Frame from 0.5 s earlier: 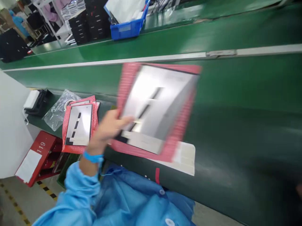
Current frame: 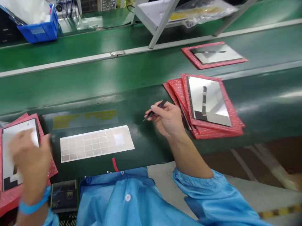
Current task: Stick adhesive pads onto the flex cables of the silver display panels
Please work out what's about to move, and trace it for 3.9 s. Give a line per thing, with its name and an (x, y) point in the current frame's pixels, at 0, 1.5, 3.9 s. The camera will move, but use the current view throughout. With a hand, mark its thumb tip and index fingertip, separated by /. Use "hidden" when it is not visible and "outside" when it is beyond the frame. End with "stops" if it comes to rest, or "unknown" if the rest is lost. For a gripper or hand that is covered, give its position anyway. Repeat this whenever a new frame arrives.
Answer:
black tweezers: (155, 110) (127, 101) (215, 68)
left hand: (57, 133)/(55, 123) (109, 122)/(111, 113) unknown
right hand: (147, 105)/(152, 107) (119, 100)/(126, 101) (222, 54)/(210, 68)

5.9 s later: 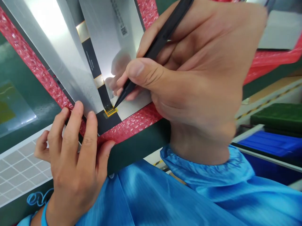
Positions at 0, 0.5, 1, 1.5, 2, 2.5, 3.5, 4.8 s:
silver display panel on red bubble wrap: (87, 44) (90, 42) (84, 40) (82, 69) (82, 69) (82, 69) (77, 49) (82, 58)
black tweezers: (152, 53) (156, 51) (186, 33) (159, 58) (77, 165) (70, 167) (114, 65) (120, 66)
small yellow tape piece: (111, 112) (115, 111) (114, 110) (103, 123) hidden hidden hidden hidden
small grey adhesive pad: hidden hidden hidden hidden (81, 164) (81, 165) (106, 119) (109, 117)
left hand: (105, 141)/(101, 111) (105, 141)/(105, 113) (100, 141)/(115, 113) (100, 169)/(87, 148) (73, 169)/(58, 151) (74, 168)/(60, 150) (95, 141)/(91, 121) (96, 142)/(98, 123)
right hand: (114, 60)/(137, 62) (115, 56)/(138, 60) (142, 35)/(165, 45) (133, 50)/(156, 57) (58, 176)/(77, 163) (50, 185)/(76, 161) (81, 80)/(111, 76) (99, 75)/(110, 77)

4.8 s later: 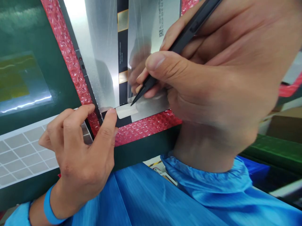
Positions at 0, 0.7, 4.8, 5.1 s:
black tweezers: (176, 50) (190, 42) hidden hidden
right hand: (141, 59)/(160, 61) (151, 46)/(165, 57) unknown

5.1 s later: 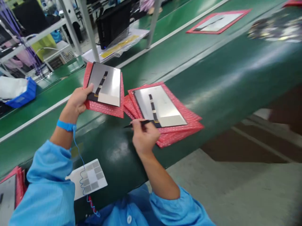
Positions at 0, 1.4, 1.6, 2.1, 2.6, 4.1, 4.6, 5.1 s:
silver display panel on red bubble wrap: (105, 86) (109, 148) (109, 148) (109, 148) (109, 148) (115, 141) stops
black tweezers: (141, 123) (86, 146) (87, 146) (89, 144) (107, 147) (123, 148) (125, 147) (129, 148)
small yellow tape piece: hidden hidden (87, 157) (88, 157) (106, 161) (119, 165) (125, 166) (125, 167)
left hand: (93, 82)/(94, 85) (86, 161)/(84, 152) (86, 161)/(85, 151) (87, 161)/(85, 151) (82, 162)/(81, 151) (115, 176)/(113, 164) (114, 176)/(118, 167) (126, 187)/(121, 168)
right hand: (134, 119)/(132, 122) (80, 146)/(86, 146) (82, 146)/(86, 147) (84, 143)/(86, 146) (100, 143)/(108, 145) (115, 146)/(118, 149) (118, 145)/(120, 149) (125, 146)/(127, 148)

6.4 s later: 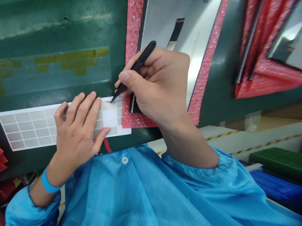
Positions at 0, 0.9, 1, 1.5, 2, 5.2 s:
black tweezers: (134, 72) (206, 59) (207, 58) (205, 59) (205, 60) outside
small grey adhesive pad: (109, 105) (153, 100) (152, 99) (151, 99) (149, 102) hidden
left hand: (109, 127)/(104, 99) (138, 108)/(144, 92) (138, 109)/(145, 92) (138, 109)/(143, 92) (136, 109)/(147, 98) unknown
right hand: (112, 69)/(125, 78) (184, 51)/(187, 63) (185, 50)/(186, 64) (180, 56)/(187, 62) (180, 54)/(184, 63) outside

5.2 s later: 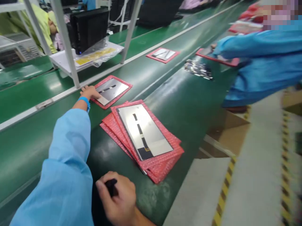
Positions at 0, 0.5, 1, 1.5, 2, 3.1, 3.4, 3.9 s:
silver display panel on red bubble wrap: hidden (104, 90) (89, 128) (107, 199) (107, 199) (107, 199) (107, 199) (107, 187)
black tweezers: (110, 185) (109, 182) (177, 189) outside (59, 208) (62, 202) (96, 210) (131, 213)
right hand: (99, 183)/(101, 189) (101, 180)/(102, 186) (173, 179)/(169, 183) (142, 219)/(147, 222) (46, 213)/(58, 202) (51, 201)/(61, 197) (88, 211)/(99, 202) (123, 206)/(130, 208)

